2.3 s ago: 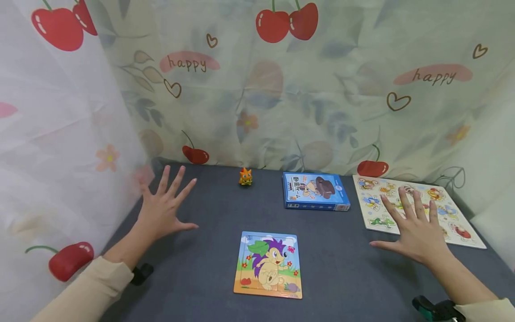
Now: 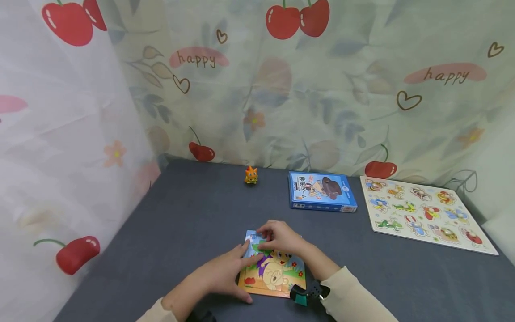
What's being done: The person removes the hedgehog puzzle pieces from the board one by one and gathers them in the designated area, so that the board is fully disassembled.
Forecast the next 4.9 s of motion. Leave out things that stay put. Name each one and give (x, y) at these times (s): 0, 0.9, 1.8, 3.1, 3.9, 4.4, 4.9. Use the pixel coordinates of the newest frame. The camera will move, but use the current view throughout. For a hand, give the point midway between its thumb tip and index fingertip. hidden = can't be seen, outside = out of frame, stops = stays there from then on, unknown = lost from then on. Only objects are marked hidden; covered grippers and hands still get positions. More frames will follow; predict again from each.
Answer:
blue sky and green leaf puzzle piece: (257, 242) (257, 241) (259, 240) (314, 230) (325, 242) stops
right hand: (257, 237) (254, 239) (256, 234) (313, 221) (321, 232) stops

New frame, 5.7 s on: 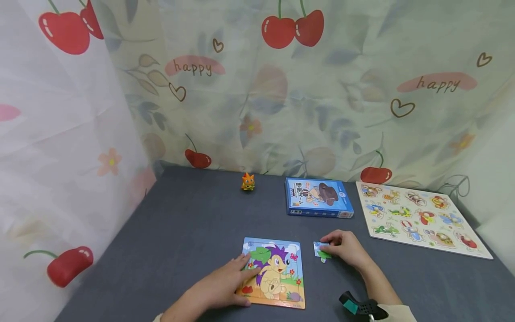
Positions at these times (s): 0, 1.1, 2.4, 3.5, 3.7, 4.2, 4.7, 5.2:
green and purple puzzle piece: (273, 250) (273, 250) (271, 249) (271, 248) (272, 248) (274, 249) (278, 246) (296, 245)
right hand: (318, 240) (275, 242) (266, 243) (268, 242) (271, 242) (273, 243) (279, 238) (297, 235)

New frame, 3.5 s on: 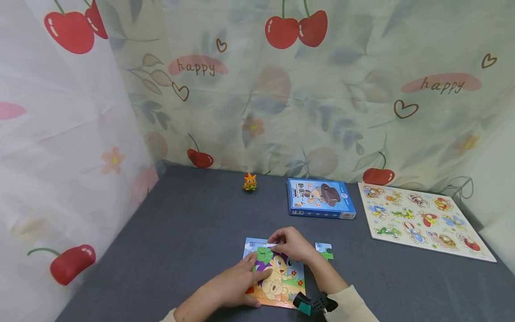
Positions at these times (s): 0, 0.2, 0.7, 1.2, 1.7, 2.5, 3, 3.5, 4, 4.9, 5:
green and purple puzzle piece: (273, 249) (274, 248) (275, 249) (280, 246) (297, 245) (328, 243) (344, 245) (352, 251) stops
right hand: (270, 243) (272, 242) (275, 243) (280, 238) (299, 235) (327, 231) (341, 235) (350, 240) (350, 243) stops

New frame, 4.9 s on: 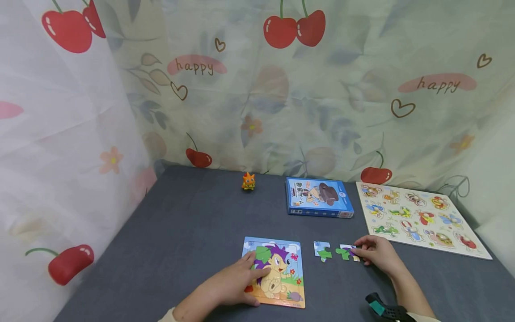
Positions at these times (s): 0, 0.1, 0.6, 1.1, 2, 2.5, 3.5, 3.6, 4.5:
right hand: (348, 244) (347, 245) (347, 247) (342, 236) (298, 237) (285, 243) (282, 243) (283, 243) (291, 243)

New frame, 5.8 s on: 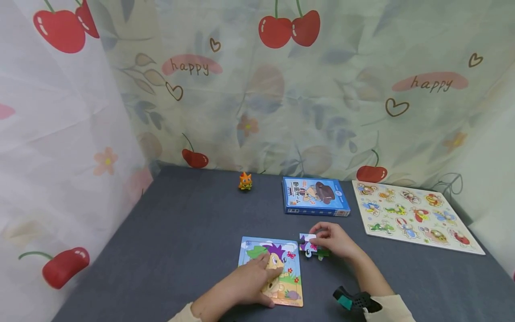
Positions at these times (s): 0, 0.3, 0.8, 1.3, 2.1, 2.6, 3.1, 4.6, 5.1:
puzzle piece with pink butterfly: (308, 243) (320, 242) (338, 242) (352, 243) (375, 248) (374, 253) stops
right hand: (307, 233) (318, 231) (335, 230) (349, 230) (370, 237) (369, 242) (371, 243) (351, 232) (315, 230)

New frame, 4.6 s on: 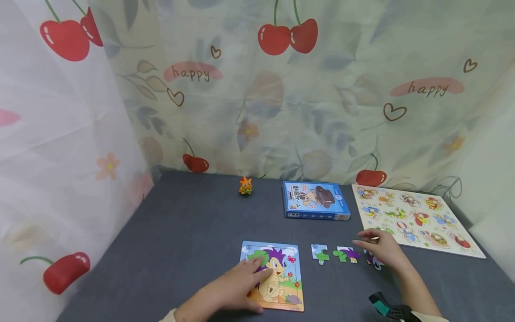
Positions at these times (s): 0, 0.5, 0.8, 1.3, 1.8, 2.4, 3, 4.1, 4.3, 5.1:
left hand: (270, 287) (259, 271) stops
right hand: (352, 236) (316, 234) (300, 237) (277, 245) (260, 257) (257, 262) stops

